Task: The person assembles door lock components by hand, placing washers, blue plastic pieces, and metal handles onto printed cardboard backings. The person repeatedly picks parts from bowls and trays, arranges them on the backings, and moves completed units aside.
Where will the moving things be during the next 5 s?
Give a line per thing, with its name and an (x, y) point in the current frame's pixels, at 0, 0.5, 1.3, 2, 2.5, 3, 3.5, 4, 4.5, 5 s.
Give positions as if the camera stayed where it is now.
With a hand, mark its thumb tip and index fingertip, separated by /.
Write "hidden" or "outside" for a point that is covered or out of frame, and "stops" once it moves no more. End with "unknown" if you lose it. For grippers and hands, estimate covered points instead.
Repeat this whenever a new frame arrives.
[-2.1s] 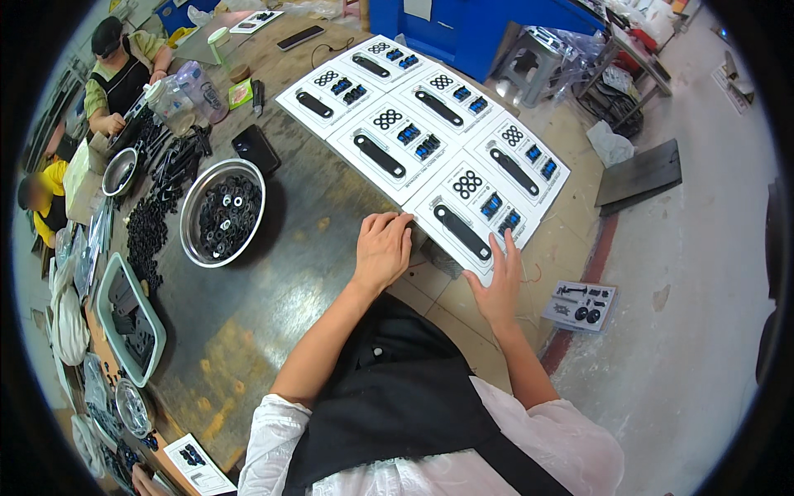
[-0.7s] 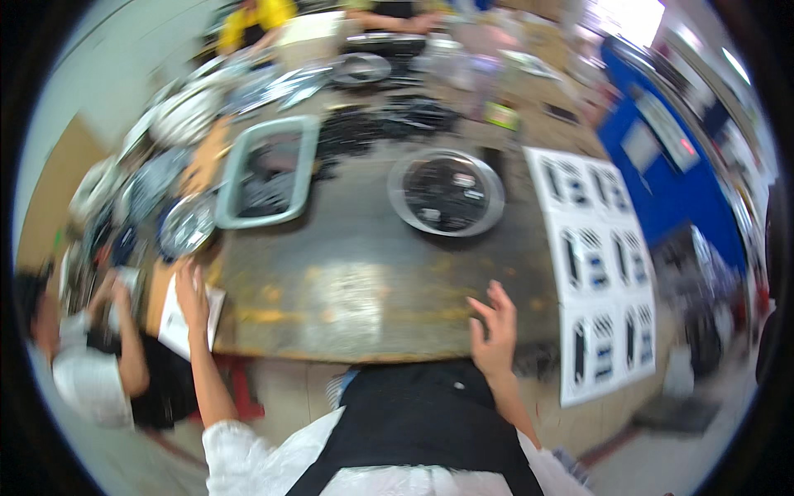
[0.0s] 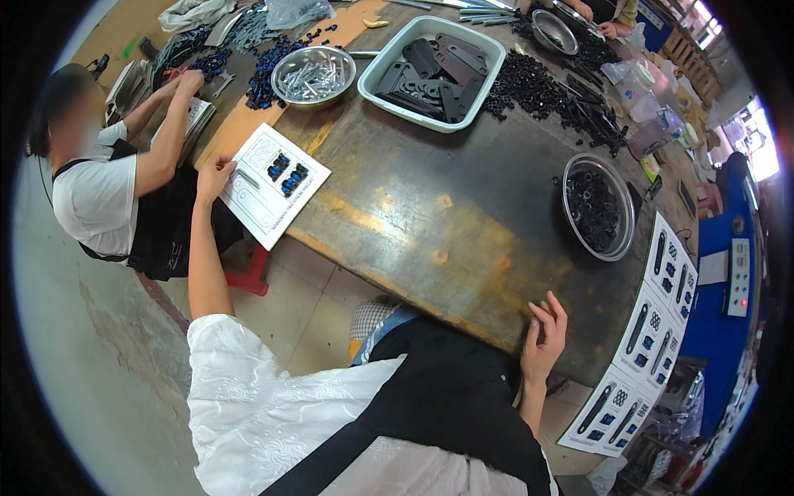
printed cardboard backing with blue parts: (274, 185) (398, 233) (520, 296) stops
bunch of black washers: hidden hidden hidden (564, 205) (588, 213) (509, 265) (511, 269) stops
left hand: (232, 164)/(229, 164) (337, 211)/(328, 208) (462, 282)/(454, 271) (420, 247)/(419, 247) (431, 252)/(427, 251) (430, 254)/(431, 250) (475, 273)/(482, 268) (491, 276)/(500, 271) (537, 235)/(539, 225) (524, 221)/(521, 219)
right hand: (537, 318)/(533, 307) (510, 319)/(509, 303) (561, 347)/(560, 335) (561, 215)/(565, 210) (590, 211)/(594, 208) (511, 258)/(513, 252) (531, 251)/(530, 245) (590, 217)/(590, 211) (564, 233)/(569, 215) (574, 228)/(574, 219)

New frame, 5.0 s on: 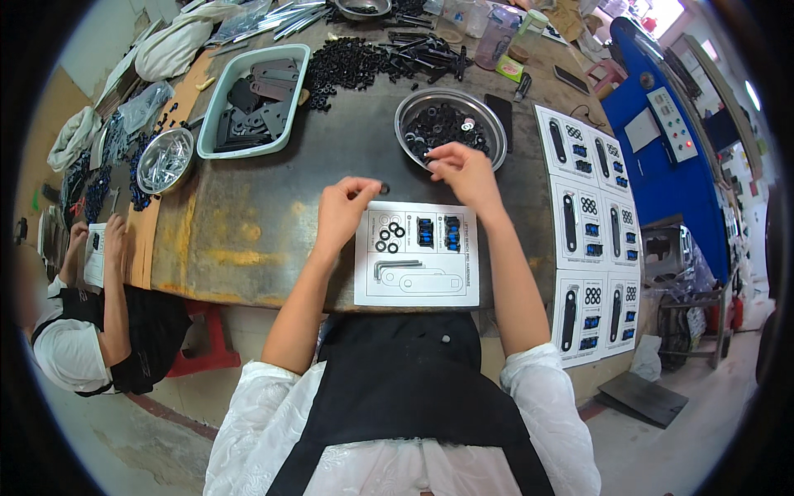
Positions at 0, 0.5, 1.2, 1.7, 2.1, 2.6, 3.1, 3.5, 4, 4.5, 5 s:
left hand: (377, 188)/(378, 187) (371, 249)/(377, 244) (376, 246)/(386, 232) unknown
right hand: (433, 167)/(430, 158) (424, 250)/(402, 241) (417, 239)/(400, 229) (419, 243)/(401, 233) (419, 232)/(401, 221) (419, 247)/(400, 236) (420, 255)/(400, 242) (497, 245)/(482, 230) (506, 257)/(494, 244) (501, 257)/(490, 247) (494, 254)/(485, 250)

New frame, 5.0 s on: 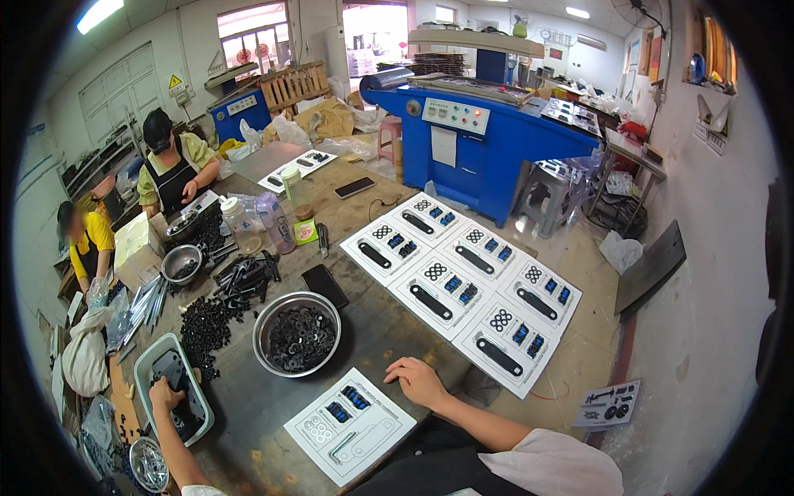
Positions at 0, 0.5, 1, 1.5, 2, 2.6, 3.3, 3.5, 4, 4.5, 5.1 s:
stack of black metal handle plates: (176, 384) (163, 388) (251, 392) (268, 392) (268, 392) (256, 399) (262, 396) stops
black metal handle plate: hidden hidden hidden (247, 398) (249, 411) (244, 432) (384, 442) (379, 446) (383, 450) (374, 442) (373, 441)
black metal handle plate: hidden hidden hidden hidden hidden (272, 381) (325, 413) (389, 437) (389, 443) (380, 436) (380, 436)
left hand: (181, 395)/(164, 385) (168, 389)/(166, 392) (256, 383)/(255, 399) (251, 398)/(240, 402) (247, 405)/(239, 413) (236, 431)/(235, 434) (370, 450)/(356, 445) (365, 456)/(355, 454) (361, 470)/(353, 469) (354, 462)/(348, 461) (346, 447)/(341, 439)
right hand: (399, 377)/(390, 381) (399, 376)/(388, 381) (402, 371)/(391, 377) (401, 371)/(390, 375) (289, 400)/(281, 375) (279, 400)/(256, 394) (293, 423)/(281, 422) (360, 448)/(349, 447) (383, 451)/(368, 440) (380, 440)/(365, 430) (380, 440)/(365, 429)

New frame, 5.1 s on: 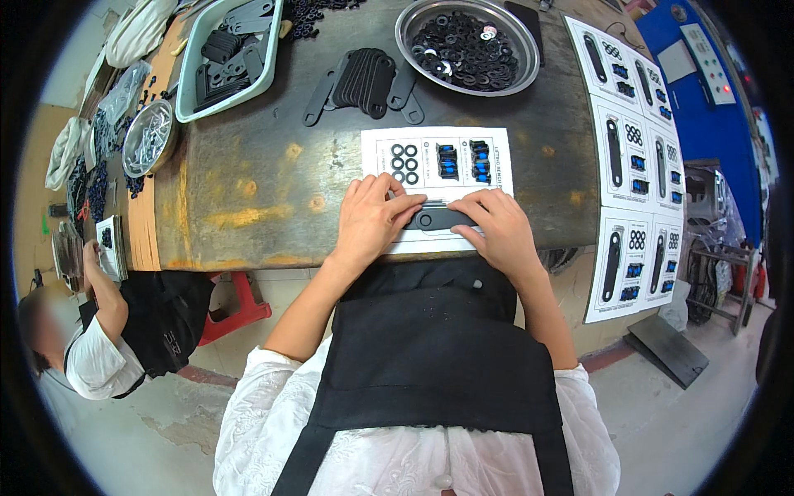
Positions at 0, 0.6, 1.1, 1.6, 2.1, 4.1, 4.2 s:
printed cardboard backing with blue parts: (437, 188) (447, 188) (518, 172) (526, 169) stops
printed cardboard backing with blue parts: (110, 247) (110, 247) (110, 247) (110, 247) (110, 247) (314, 212) (315, 212)
black metal handle plate: (435, 219) (531, 199) stops
black metal handle plate: (444, 218) (537, 198) stops
left hand: (416, 209)/(420, 196) (368, 205)/(369, 195) (462, 198)/(456, 174) (349, 79)/(334, 76) (130, 205)/(127, 200) (309, 267)/(296, 267) (313, 268)/(300, 266)
right hand: (458, 232)/(459, 208) (533, 223)/(531, 201) (588, 204)/(589, 188) (551, 198)/(550, 179) (486, 201)/(477, 185) (373, 266)/(364, 275) (377, 266)/(369, 276)

